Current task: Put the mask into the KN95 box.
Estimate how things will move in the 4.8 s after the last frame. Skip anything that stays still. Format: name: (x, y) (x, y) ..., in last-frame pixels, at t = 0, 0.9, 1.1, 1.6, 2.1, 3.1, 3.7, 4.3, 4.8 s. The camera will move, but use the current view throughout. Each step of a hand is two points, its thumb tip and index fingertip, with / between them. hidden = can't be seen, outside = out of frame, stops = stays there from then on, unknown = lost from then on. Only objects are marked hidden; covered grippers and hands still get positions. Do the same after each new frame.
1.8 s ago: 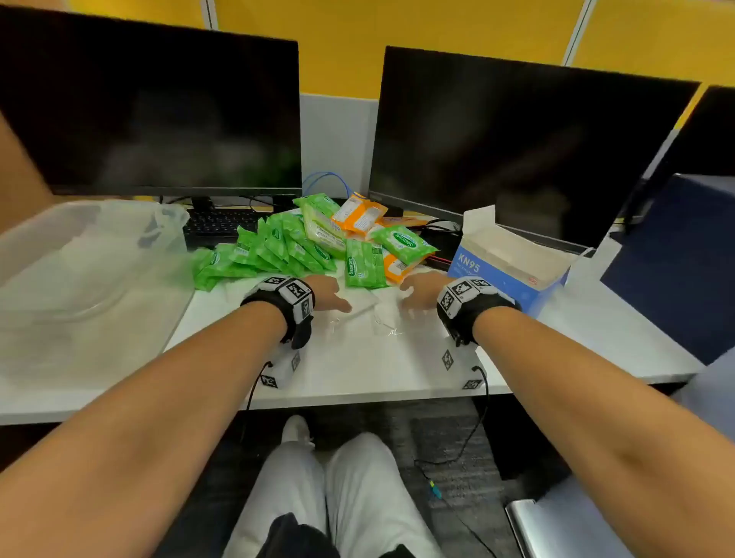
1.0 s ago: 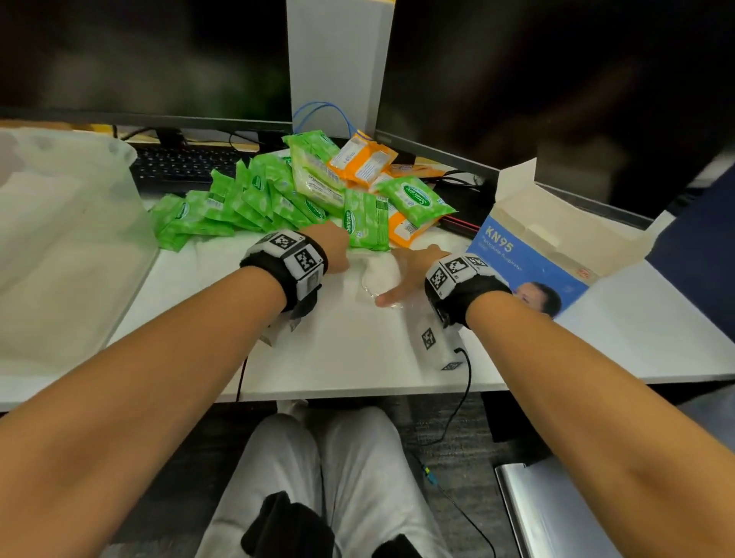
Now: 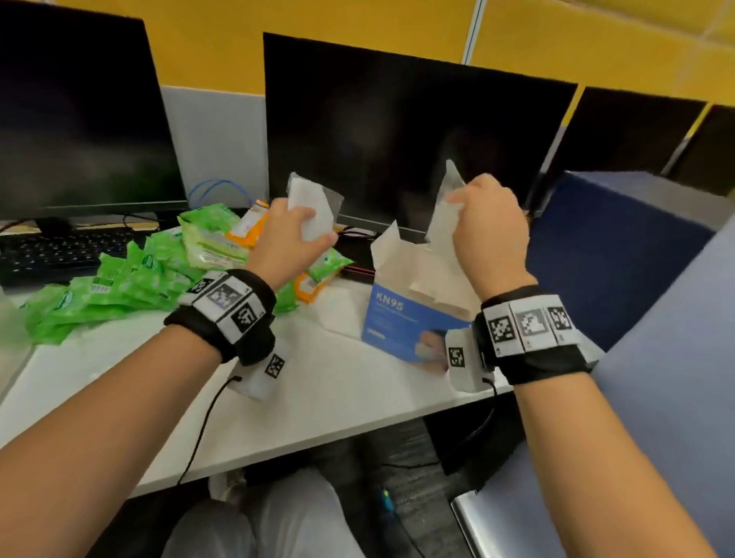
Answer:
white mask in clear wrapper: (312, 207) (354, 265) (348, 279) (332, 311) (330, 274) (351, 197) (383, 242) (424, 266) hidden
blue KN95 box: (419, 305) (420, 316) (420, 314) (426, 304) (397, 303) (400, 314) (400, 314) (405, 313) (370, 315)
green wet wipes pack: (269, 284) (269, 284) (269, 284) (252, 287) hidden hidden (239, 303) stops
left hand: (332, 234)/(313, 212) (343, 298)/(348, 271) (360, 348)/(342, 317) (328, 314)/(305, 298) (350, 255)/(334, 266) (316, 198)/(317, 164) (385, 290)/(343, 204) (368, 283)/(339, 244) (315, 268)/(304, 251)
right hand: (473, 209)/(454, 194) (426, 275)/(401, 249) (428, 278)/(391, 254) (435, 260)/(421, 233) (390, 264)/(389, 257) (413, 215)/(370, 250) (393, 245)/(389, 249) (436, 275)/(438, 275) (323, 266)/(334, 292)

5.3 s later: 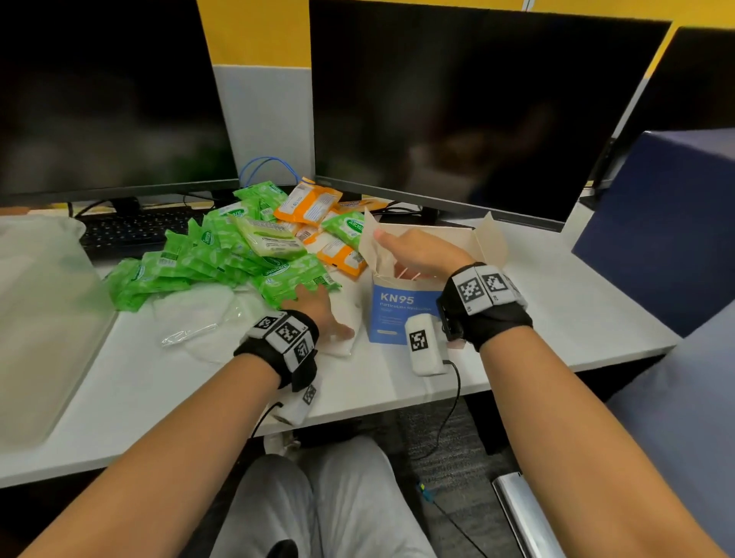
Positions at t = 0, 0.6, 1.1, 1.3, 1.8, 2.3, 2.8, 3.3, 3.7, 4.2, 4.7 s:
white mask in clear wrapper: (342, 322) (325, 323) (367, 178) (401, 197) (456, 233) hidden hidden hidden hidden hidden hidden
white mask in clear wrapper: (193, 314) (193, 314) (193, 314) (193, 314) (193, 314) (193, 314) (193, 314) (193, 314) (193, 314) (170, 315) (179, 261)
white mask in clear wrapper: (226, 332) (226, 332) (226, 332) (226, 332) (226, 332) (226, 332) (226, 332) (226, 332) (226, 332) (227, 338) (260, 293)
left hand: (352, 333)/(319, 293) (310, 293)/(294, 269) (337, 187)/(336, 181) (389, 196)/(365, 186) (401, 256)/(383, 217) (393, 255)/(383, 228) (386, 235)/(383, 221) (285, 230)/(288, 219) (177, 316)/(137, 315) (155, 324)/(157, 323) (176, 287)/(177, 283)
right hand: (378, 225)/(386, 261) (389, 242)/(388, 250) (434, 183)/(398, 214) (426, 200)/(409, 218) (472, 210)/(470, 212) (447, 262)/(448, 266) (403, 244)/(402, 257) (298, 184)/(282, 184) (226, 328)/(236, 303) (199, 354)/(246, 323) (261, 295)/(263, 260)

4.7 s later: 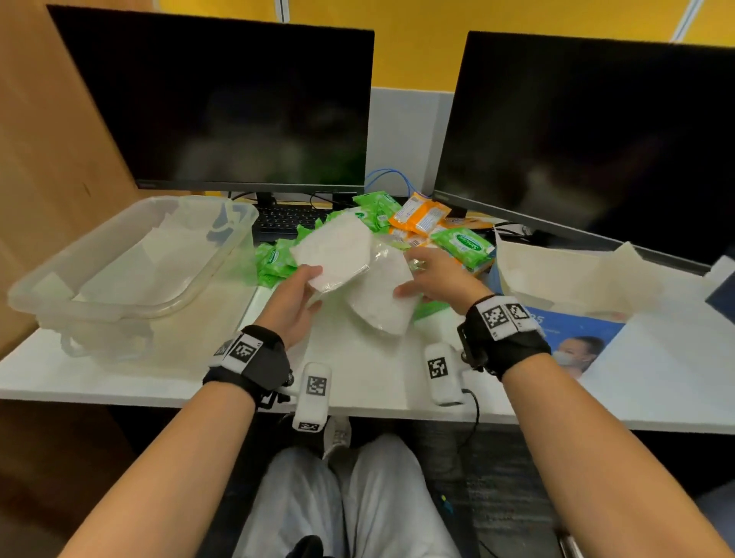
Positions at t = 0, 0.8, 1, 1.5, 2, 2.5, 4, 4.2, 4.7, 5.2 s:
white mask in clear wrapper: (334, 250) (511, 170) (511, 161) (520, 194) (513, 196) (560, 207) hidden hidden hidden hidden
white mask in clear wrapper: (382, 289) (580, 213) (593, 237) hidden hidden hidden hidden hidden hidden hidden
pale green Nurture wipes pack: (392, 248) (392, 248) (392, 248) (392, 248) (392, 248) (392, 248) (392, 248) (392, 248) (392, 248) (443, 214)
bunch of green Sanicare wipes packs: (342, 245) (342, 245) (342, 245) (342, 245) (342, 245) (342, 245) (342, 245) (342, 245) (342, 245) (361, 217)
left hand: (322, 272)/(324, 268) (503, 188)/(515, 194) (511, 201)/(516, 209) (516, 226)/(520, 222) (506, 225)/(506, 218) (553, 266)/(547, 251) (507, 243)/(507, 233) (462, 225)/(459, 212) (306, 294)/(296, 299) (336, 293)/(318, 279)
right hand: (393, 290)/(394, 260) (622, 207)/(633, 220) (619, 227)/(638, 243) (533, 279)/(539, 296) (528, 275)/(526, 285) (569, 240)/(557, 236) (530, 250)/(521, 246) (486, 209)/(477, 200) (350, 292)/(344, 288) (375, 224)/(370, 197)

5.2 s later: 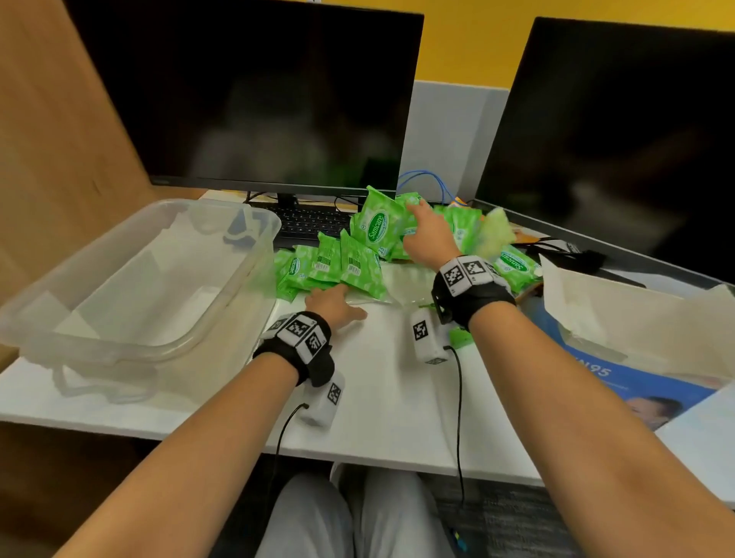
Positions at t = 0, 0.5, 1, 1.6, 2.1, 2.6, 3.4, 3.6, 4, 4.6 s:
white mask in clear wrapper: hidden hidden hidden (469, 207) (606, 214) (724, 261) hidden hidden hidden hidden
white mask in clear wrapper: hidden hidden hidden hidden (588, 130) (591, 166) (601, 239) (592, 245) (648, 269) (677, 314)
pale green Nurture wipes pack: (494, 234) (497, 281) stops
bunch of green Sanicare wipes packs: (396, 230) (396, 257) stops
left hand: (362, 312)/(343, 293) (361, 286)/(349, 289) (365, 295)/(362, 290) (401, 148)/(429, 152) (552, 204)/(543, 162) (566, 198)/(562, 175) (559, 276)/(564, 249) (553, 279)/(552, 256) (642, 308)/(599, 242) (619, 323)/(596, 278)
right hand: (413, 239)/(407, 206) (399, 323)/(401, 297) (406, 292)/(403, 287) (525, 182)/(510, 187) (685, 197)/(676, 193) outside (613, 320)/(622, 341) (635, 297)/(610, 304) (668, 272)/(635, 280) (706, 312)/(684, 288)

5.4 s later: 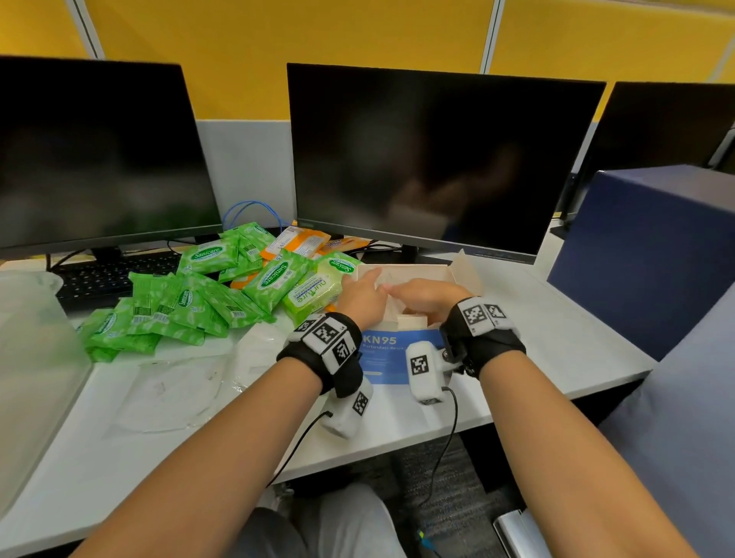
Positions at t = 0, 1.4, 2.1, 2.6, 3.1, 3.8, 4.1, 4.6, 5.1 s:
white mask in clear wrapper: (257, 351) (259, 333) (231, 291) (329, 198) (440, 228) hidden hidden hidden hidden
white mask in clear wrapper: (170, 394) (194, 305) (170, 365) (279, 241) (370, 228) (365, 239) (378, 259) (377, 261) (415, 257)
left hand: (380, 284)/(377, 266) (200, 296)/(204, 292) (182, 332)/(159, 297) (313, 215)/(306, 210) (360, 216)/(356, 209) (355, 246)/(342, 222) (363, 265)/(362, 244) (363, 268)/(353, 248) (431, 291)/(392, 230)
right hand: (382, 284)/(390, 302) (242, 347)/(271, 304) (266, 269)/(268, 268) (369, 201)/(375, 197) (455, 217)/(465, 212) (396, 290)/(400, 300) (435, 284)/(432, 290) (407, 272)/(416, 285) (429, 258)/(418, 266)

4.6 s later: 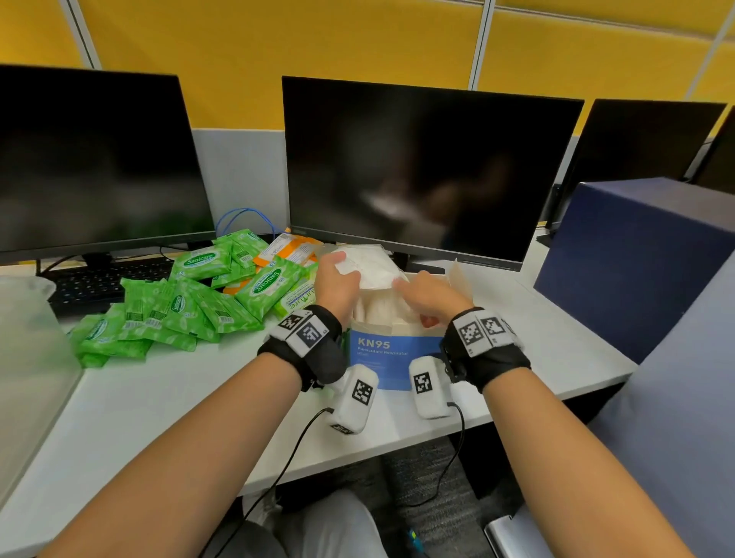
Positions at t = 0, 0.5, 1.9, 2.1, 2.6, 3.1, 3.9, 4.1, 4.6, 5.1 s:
white mask in clear wrapper: (367, 267) (403, 264) hidden hidden hidden hidden hidden hidden hidden hidden
bunch of green Sanicare wipes packs: (209, 297) (209, 297) (209, 297) (209, 297) (209, 297) (209, 297) (181, 282) (186, 277) (138, 274) (138, 274)
left hand: (355, 274)/(345, 254) (420, 296)/(382, 238) (371, 289)/(365, 269) (370, 289)/(372, 276) (336, 263)/(337, 260) (153, 342)/(151, 356) (218, 350)/(198, 318) (217, 343)/(195, 314) (247, 315)/(250, 292) (229, 325)/(239, 300)
right hand: (397, 278)/(407, 290) (418, 265)/(408, 272) (393, 300)/(402, 315) (393, 296)/(405, 286) (358, 276)/(360, 257) (197, 370)/(199, 355) (240, 288)/(241, 294) (241, 317)/(242, 315) (246, 309)/(247, 298) (271, 314)/(276, 294)

